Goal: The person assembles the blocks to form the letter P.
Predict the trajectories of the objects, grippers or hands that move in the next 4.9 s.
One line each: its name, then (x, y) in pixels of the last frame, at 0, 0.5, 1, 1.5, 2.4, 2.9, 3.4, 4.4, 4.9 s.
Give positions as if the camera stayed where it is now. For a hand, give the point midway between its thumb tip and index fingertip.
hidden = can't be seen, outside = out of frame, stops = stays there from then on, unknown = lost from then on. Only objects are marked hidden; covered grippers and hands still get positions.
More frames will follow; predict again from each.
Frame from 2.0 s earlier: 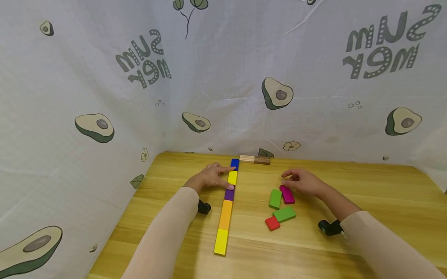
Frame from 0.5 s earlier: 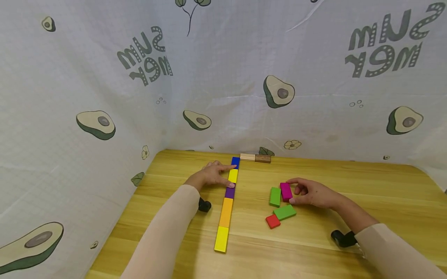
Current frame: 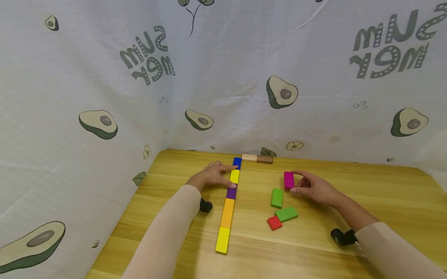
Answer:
magenta rectangular block: (289, 180) (281, 168) (278, 169) stops
red square block: (275, 222) (275, 222) (275, 222) (275, 222) (275, 222) (275, 222) (275, 222) (273, 223) (264, 214)
right hand: (299, 182) (291, 170) (288, 170) (287, 170) (288, 170) (290, 178) (287, 209) (283, 227) (274, 218)

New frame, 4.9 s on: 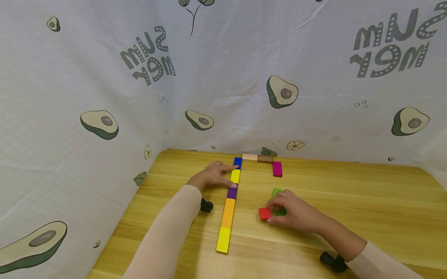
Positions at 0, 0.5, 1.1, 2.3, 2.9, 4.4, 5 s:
red square block: (265, 214) (260, 198) (248, 187) (243, 182) stops
green rectangular block: (277, 192) (277, 192) (274, 212) (273, 209) (273, 209) (269, 207) (262, 199)
right hand: (275, 218) (270, 202) (258, 190) (252, 185) (252, 185) (285, 206) (280, 200)

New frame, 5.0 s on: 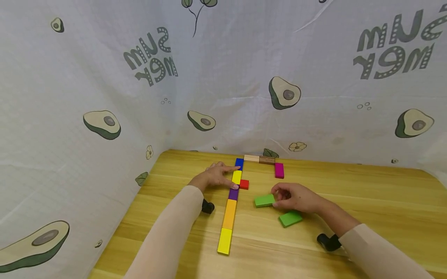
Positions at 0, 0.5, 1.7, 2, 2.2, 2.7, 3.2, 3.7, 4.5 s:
green rectangular block: (264, 201) (258, 189) stops
green rectangular block: (291, 219) (291, 219) (291, 219) (291, 219) (291, 219) (291, 219) (290, 217) (287, 215) (278, 188)
right hand: (281, 202) (275, 192) (273, 189) (277, 191) (279, 195) (280, 198) (302, 217) (300, 219) (290, 194)

